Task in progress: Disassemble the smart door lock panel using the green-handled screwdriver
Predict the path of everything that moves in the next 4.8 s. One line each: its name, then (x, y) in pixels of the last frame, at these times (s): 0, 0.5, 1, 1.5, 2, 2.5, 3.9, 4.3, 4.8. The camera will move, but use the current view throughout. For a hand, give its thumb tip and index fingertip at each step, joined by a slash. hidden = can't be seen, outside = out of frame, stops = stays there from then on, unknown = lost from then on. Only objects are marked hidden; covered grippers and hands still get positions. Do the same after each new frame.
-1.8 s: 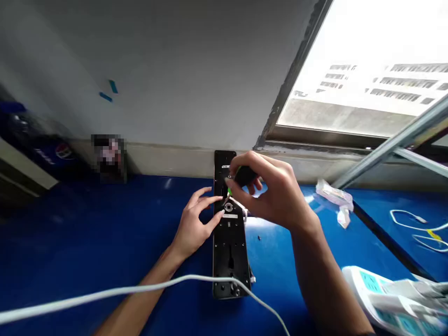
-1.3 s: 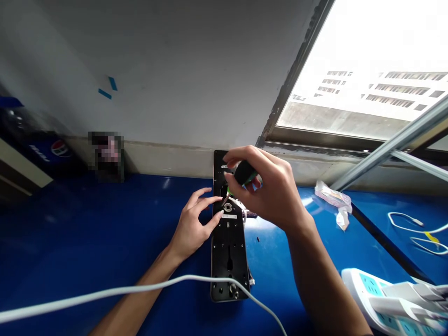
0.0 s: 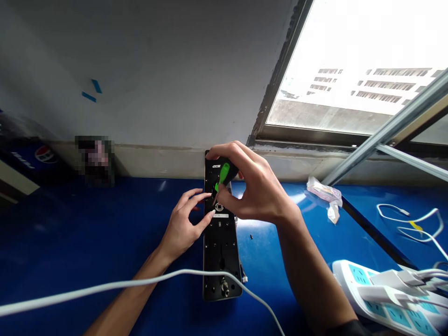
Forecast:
green and black screwdriver: (224, 175) (228, 175) (226, 175) (224, 173) (243, 165) (275, 195) (243, 158) (219, 163) (227, 163)
left hand: (212, 211)/(212, 198) (212, 211)/(212, 197) (212, 212)/(211, 197) (212, 212)/(211, 198) (210, 210)/(214, 208) (252, 224)/(251, 229) (210, 207)/(211, 192) (208, 208)/(210, 196) (209, 208)/(210, 197)
right hand: (223, 184)/(207, 161) (223, 179)/(209, 163) (217, 182)/(210, 163) (229, 181)/(211, 160) (245, 176)/(231, 152) (271, 197)/(259, 184) (239, 164)/(236, 132) (215, 169)/(209, 142) (209, 157)/(228, 148)

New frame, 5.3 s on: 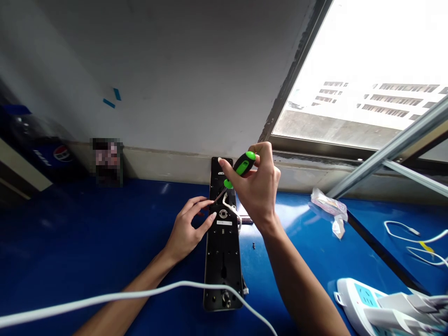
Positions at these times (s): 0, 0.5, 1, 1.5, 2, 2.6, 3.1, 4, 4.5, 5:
green and black screwdriver: (239, 171) (226, 173) (227, 171) (229, 170) (230, 173) (236, 171) (234, 175) (231, 173) (233, 174) (239, 171)
left hand: (214, 214)/(215, 204) (215, 214)/(212, 195) (216, 214)/(212, 196) (215, 214)/(210, 197) (216, 215)/(210, 195) (215, 215)/(210, 196) (215, 214)/(211, 198) (216, 215)/(212, 197) (216, 215)/(213, 198) (212, 214)/(215, 211)
right hand: (224, 161)/(242, 152) (205, 171)/(221, 171) (212, 174)/(216, 160) (223, 177)/(213, 162) (231, 179)/(222, 166) (230, 173)/(228, 163) (226, 181)/(222, 160) (230, 181)/(222, 155) (227, 178)/(222, 157) (240, 178)/(231, 153)

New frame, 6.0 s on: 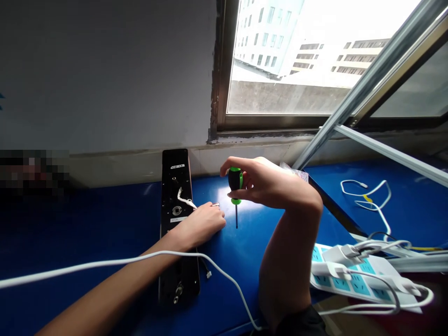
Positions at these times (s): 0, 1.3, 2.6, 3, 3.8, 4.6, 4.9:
green and black screwdriver: (236, 188) (237, 188) (183, 170) (181, 173) (182, 172) stops
left hand: (216, 221)/(213, 231) (215, 241)/(222, 231) (184, 218)/(189, 205) (183, 218)/(189, 202) (180, 216)/(185, 199) stops
right hand: (232, 197)/(223, 181) (233, 195)/(224, 180) (183, 177)/(169, 161) (183, 182)/(159, 166) (176, 180)/(159, 158) (182, 177)/(163, 155) (182, 178)/(162, 154)

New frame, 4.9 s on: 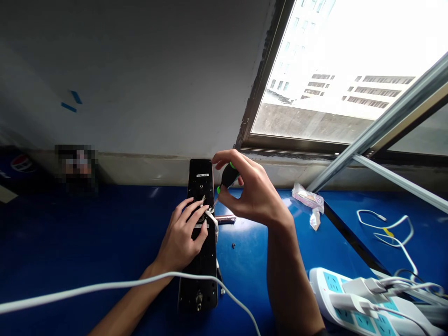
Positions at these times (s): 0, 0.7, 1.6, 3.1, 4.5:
green and black screwdriver: (226, 179) (227, 179) (248, 174) (274, 189) (235, 155)
left hand: (203, 222)/(209, 207) (203, 222)/(209, 206) (221, 221)/(222, 207) (227, 235)/(231, 244) (204, 192)/(208, 186)
right hand: (223, 187)/(212, 165) (221, 183)/(214, 168) (246, 175)/(239, 158) (272, 191)/(263, 178) (230, 158)/(231, 138)

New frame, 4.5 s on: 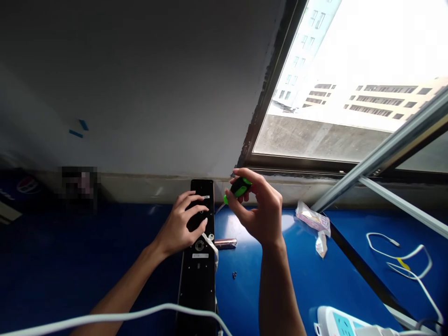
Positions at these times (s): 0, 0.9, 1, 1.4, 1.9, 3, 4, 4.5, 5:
right hand: (231, 192)/(232, 174) (217, 190)/(222, 180) (216, 187)/(227, 181) (218, 194)/(221, 177) (221, 196)/(222, 184) (226, 196)/(220, 178) (224, 196)/(222, 179) (229, 195)/(226, 181) (236, 195)/(234, 176)

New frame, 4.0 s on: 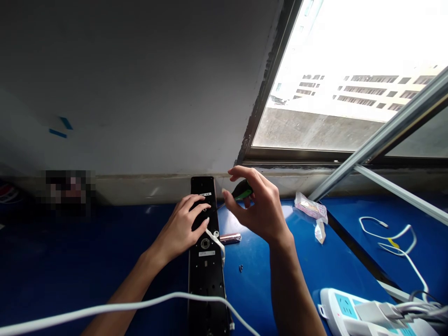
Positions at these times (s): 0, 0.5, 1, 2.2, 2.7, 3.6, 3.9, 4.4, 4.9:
green and black screwdriver: (239, 193) (240, 192) (246, 190) (300, 234) (305, 235) (267, 224) (252, 225) (234, 265) (232, 267)
left hand: (208, 218)/(213, 207) (208, 218)/(213, 207) (210, 217)/(214, 204) (235, 255)/(239, 269) (235, 255)/(236, 267) (231, 256)/(234, 233) (216, 257)/(215, 229) (209, 256)/(209, 235) (209, 255)/(209, 235)
right hand: (230, 193)/(228, 175) (235, 192)/(231, 177) (243, 191)/(241, 172) (285, 234)/(275, 215) (289, 233)/(279, 214) (257, 222)/(258, 218) (245, 221)/(249, 218) (229, 252)/(232, 245) (228, 255)/(231, 245)

